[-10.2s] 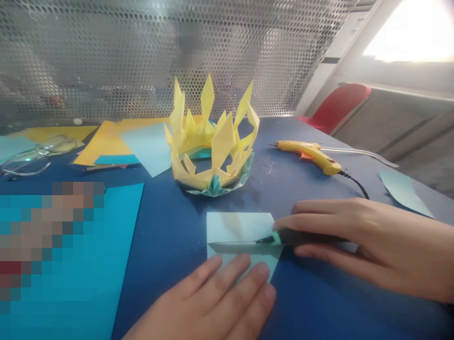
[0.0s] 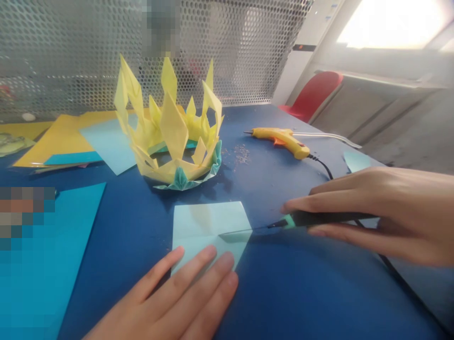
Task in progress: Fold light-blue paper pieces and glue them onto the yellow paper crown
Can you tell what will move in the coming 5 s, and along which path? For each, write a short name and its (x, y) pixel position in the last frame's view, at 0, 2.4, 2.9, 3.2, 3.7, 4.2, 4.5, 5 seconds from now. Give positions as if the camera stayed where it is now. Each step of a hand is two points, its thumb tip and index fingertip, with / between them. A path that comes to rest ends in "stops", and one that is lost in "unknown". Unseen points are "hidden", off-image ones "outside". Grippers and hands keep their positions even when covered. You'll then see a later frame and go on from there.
black and green utility knife: (305, 219) (333, 218) (337, 218) (345, 215) (358, 209) (268, 157) (267, 156) (275, 161)
light-blue paper sheet: (209, 240) (209, 241) (209, 241) (210, 241) (210, 242) (187, 262) (197, 257) hidden
left hand: (214, 333)/(235, 282) outside/(235, 284) outside/(234, 284) outside/(236, 285) outside/(235, 286) (160, 308)/(203, 267) (145, 277)/(182, 257) (156, 268)/(141, 239)
right hand: (313, 225)/(279, 219) (338, 205)/(310, 195) (356, 216)/(312, 200) unknown

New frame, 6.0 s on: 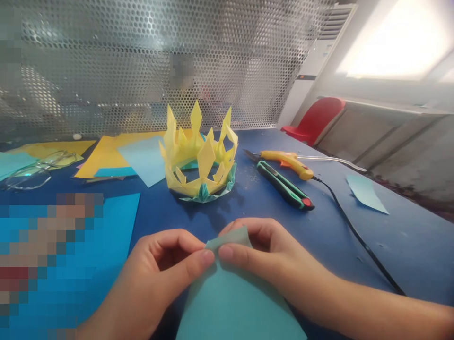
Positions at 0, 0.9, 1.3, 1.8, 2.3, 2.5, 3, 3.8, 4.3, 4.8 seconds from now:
light-blue paper sheet: (231, 300) (220, 282) (219, 281) (217, 281) (212, 278) (207, 274) (208, 272) (206, 266) (203, 252) (202, 254)
left hand: (225, 247)/(205, 266) (217, 249)/(197, 232) (226, 256)/(202, 229) (228, 262)/(205, 228) (230, 265)/(204, 228) (229, 270)/(203, 227) (227, 257)/(202, 223) (224, 247)/(201, 222) (231, 271)/(211, 236) (229, 256)/(208, 238)
right hand: (212, 257)/(225, 256) (213, 264)/(217, 259) (213, 267)/(213, 256) (214, 264)/(212, 254) (217, 264)/(212, 258) (214, 271)/(214, 264) (217, 267)/(214, 261) (218, 265)/(216, 261) (217, 267)/(228, 270) (218, 265)/(223, 265)

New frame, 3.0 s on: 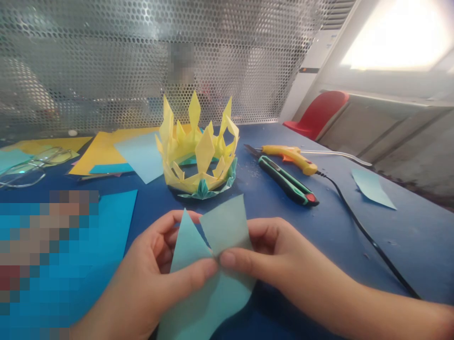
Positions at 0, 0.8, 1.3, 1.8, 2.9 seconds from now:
light-blue paper sheet: (207, 274) (204, 267) (201, 252) (200, 254) (193, 258)
left hand: (227, 257)/(201, 220) (224, 247)/(200, 219) (232, 273)/(210, 234) (230, 256)/(207, 237) (227, 274)/(204, 235)
right hand: (216, 270)/(213, 262) (217, 267)/(215, 262) (216, 270)/(228, 271) (218, 267)/(223, 266) (222, 267)/(223, 266)

